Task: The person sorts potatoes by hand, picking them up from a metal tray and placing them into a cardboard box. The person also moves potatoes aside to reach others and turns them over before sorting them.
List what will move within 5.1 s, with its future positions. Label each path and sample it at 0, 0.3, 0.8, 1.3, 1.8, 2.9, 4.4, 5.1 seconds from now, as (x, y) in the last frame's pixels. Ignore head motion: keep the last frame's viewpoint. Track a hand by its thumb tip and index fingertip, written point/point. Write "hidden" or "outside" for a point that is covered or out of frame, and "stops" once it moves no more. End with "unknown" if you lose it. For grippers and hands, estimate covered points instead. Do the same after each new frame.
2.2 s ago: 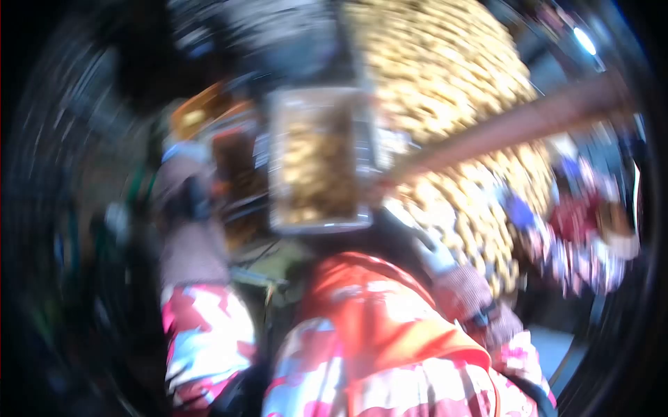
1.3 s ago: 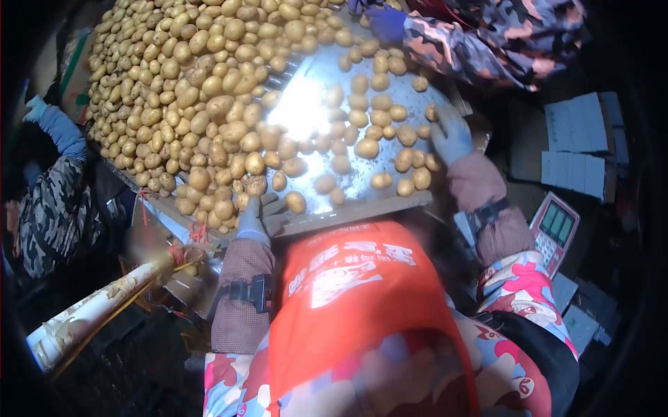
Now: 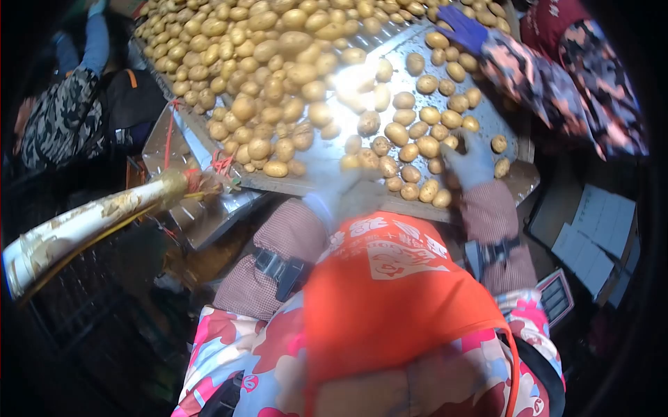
small yellow potato: (351, 164) (336, 207) hidden hidden hidden hidden hidden hidden
oval yellow potato: hidden hidden hidden (355, 139) (304, 177) (310, 152) hidden hidden
left hand: (365, 168)/(380, 171) (344, 208)/(352, 188) (223, 273)/(223, 267) (271, 148)/(256, 128) (247, 195)/(233, 165) (218, 179)/(238, 167) (148, 251)/(147, 252) (311, 166)/(328, 175)
right hand: (437, 157)/(440, 141) (408, 164)/(406, 148) (319, 129)/(315, 107) (371, 125)/(351, 136) (294, 174)/(283, 172) (283, 144)/(284, 129) (298, 188)/(281, 168) (446, 201)/(456, 181)

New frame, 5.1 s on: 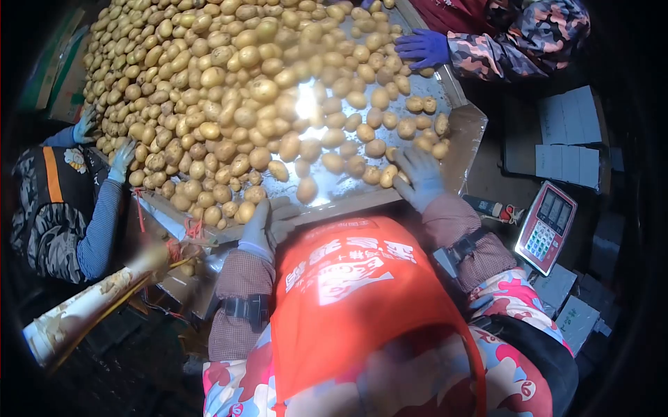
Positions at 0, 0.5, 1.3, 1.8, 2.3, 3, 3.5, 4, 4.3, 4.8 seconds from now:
oval tan potato: hidden (334, 191) (334, 191) (302, 208) hidden hidden hidden hidden hidden hidden
large blemished potato: hidden hidden (299, 147) (299, 147) (299, 147) (245, 222) (229, 247) (218, 268) (120, 307) hidden
left hand: (265, 198)/(285, 201) (262, 188)/(286, 194) (261, 189)/(284, 194) (282, 191)/(306, 186) (288, 203)/(264, 182) (213, 258)/(198, 217) (206, 283)/(186, 266) (175, 306)/(177, 291) (131, 312)/(125, 313) (247, 231)/(240, 219)
right hand: (398, 175)/(398, 154) (384, 103)/(379, 81) (376, 121)/(375, 106) (351, 163)/(336, 140) (337, 190)/(324, 173) (321, 200)/(303, 188) (315, 215)/(304, 205) (319, 209)/(311, 199) (317, 213)/(308, 202) (329, 203)/(320, 182)

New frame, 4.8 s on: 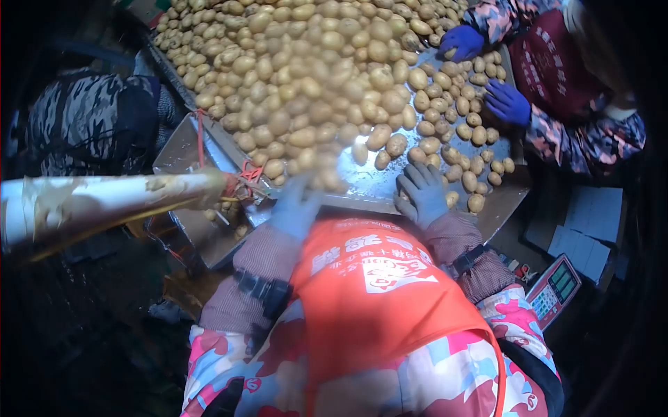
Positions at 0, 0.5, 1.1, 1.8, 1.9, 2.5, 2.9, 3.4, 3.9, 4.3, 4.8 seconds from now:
round tan potato: hidden (380, 177) (349, 209) (353, 222) (339, 223) (302, 236) (220, 253) hidden hidden hidden hidden
round tan potato: hidden hidden (374, 185) (362, 197) (341, 196) (299, 209) hidden hidden hidden hidden hidden
golden potato: hidden hidden hidden hidden (369, 190) (323, 221) (226, 233) hidden hidden hidden hidden
left hand: (321, 195)/(315, 182) (394, 187)/(393, 179) (370, 215)/(364, 186) (356, 184)/(376, 182) (331, 186)/(360, 182) (294, 207)/(312, 198) (240, 228)/(231, 211) unknown
right hand: (404, 199)/(405, 178) (400, 116)/(405, 93) (429, 137)/(427, 129) (387, 155)/(373, 138) (388, 150)/(379, 130) (366, 128)/(361, 109) (358, 114)/(355, 94) (361, 121)/(359, 98) (377, 99)/(363, 93) (348, 82)/(350, 77) (396, 57)/(381, 69)

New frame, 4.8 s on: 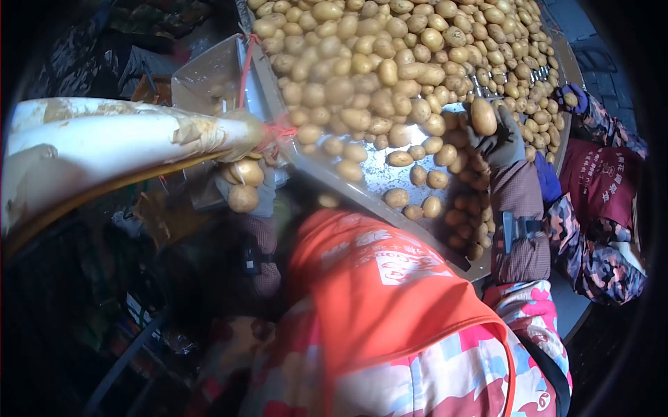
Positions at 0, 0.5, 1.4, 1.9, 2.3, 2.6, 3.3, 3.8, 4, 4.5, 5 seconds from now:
oval tan potato: (483, 117) (412, 142) (227, 223) (228, 217) (163, 174) hidden hidden hidden hidden hidden hidden
oval brownish potato: hidden hidden hidden hidden hidden hidden hidden (477, 211) (465, 221) (436, 195) hidden
right hand: (497, 103)/(473, 101) (428, 136)/(437, 122) (204, 199)/(206, 201) (222, 221)/(219, 195) (356, 207)/(361, 191) (443, 237)/(455, 226) (503, 215)/(514, 203) (486, 201)/(489, 198) (482, 206)/(476, 206) (482, 163)/(480, 149) (444, 181)/(439, 168)

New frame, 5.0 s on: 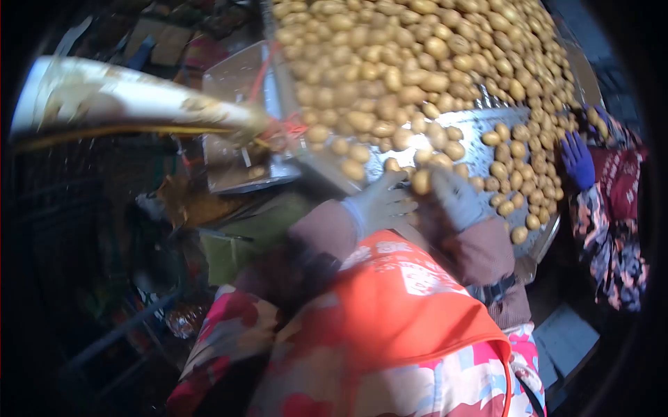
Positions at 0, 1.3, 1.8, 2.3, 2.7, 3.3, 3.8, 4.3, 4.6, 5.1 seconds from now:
small tan potato: hidden hidden (322, 191) (270, 213) (280, 200) (285, 214) hidden hidden hidden hidden
left hand: (398, 183)/(409, 187) (310, 199)/(328, 202) (325, 178)/(338, 176) (276, 198)/(283, 188) (280, 176)/(295, 172) (285, 190)/(301, 185) (195, 175)/(201, 167) (290, 185)/(302, 176) (327, 164)/(345, 156) (353, 93)/(378, 89)
right hand: (438, 179)/(436, 167) (342, 115)/(345, 100) (337, 171)/(341, 154) (359, 103)/(356, 76) (404, 52)/(408, 42) (399, 57)/(402, 46) (412, 18)/(421, 11) (421, 24)/(411, 14) (418, 11)/(415, 9) (402, 26)/(394, 7)

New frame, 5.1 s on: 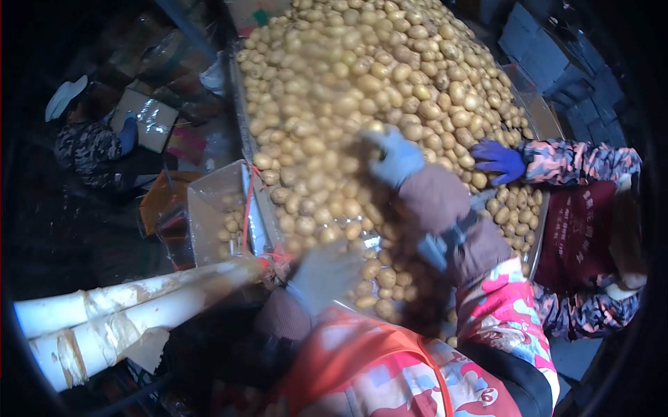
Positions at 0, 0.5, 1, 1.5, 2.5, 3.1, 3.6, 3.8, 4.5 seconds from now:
long yellow potato: hidden (329, 243) (312, 242) (300, 269) (299, 290) (257, 347) (193, 383) (180, 376) hidden
small oval tan potato: hidden (349, 270) hidden hidden (320, 316) (278, 367) (207, 387) (193, 378) hidden
small pale yellow potato: hidden hidden hidden (328, 272) (328, 294) (279, 351) (198, 376) (184, 368) hidden
small yellow potato: hidden hidden hidden hidden hidden (367, 223) (143, 334) hidden hidden
left hand: (331, 247)/(352, 239) (326, 238)/(349, 230) (318, 235)/(336, 233) (305, 250)/(319, 244) (313, 289)/(323, 268) (259, 346)/(276, 336) (191, 370)/(194, 370) (175, 370)/(176, 365) (278, 317)/(297, 316)
right hand: (372, 162)/(364, 139) (401, 95)/(402, 88) (337, 247)/(325, 221) (336, 67)/(321, 49) (366, 111)/(357, 101) (369, 234)/(362, 208) (163, 342)/(157, 329) (166, 342)/(156, 332) (363, 323)/(371, 308)

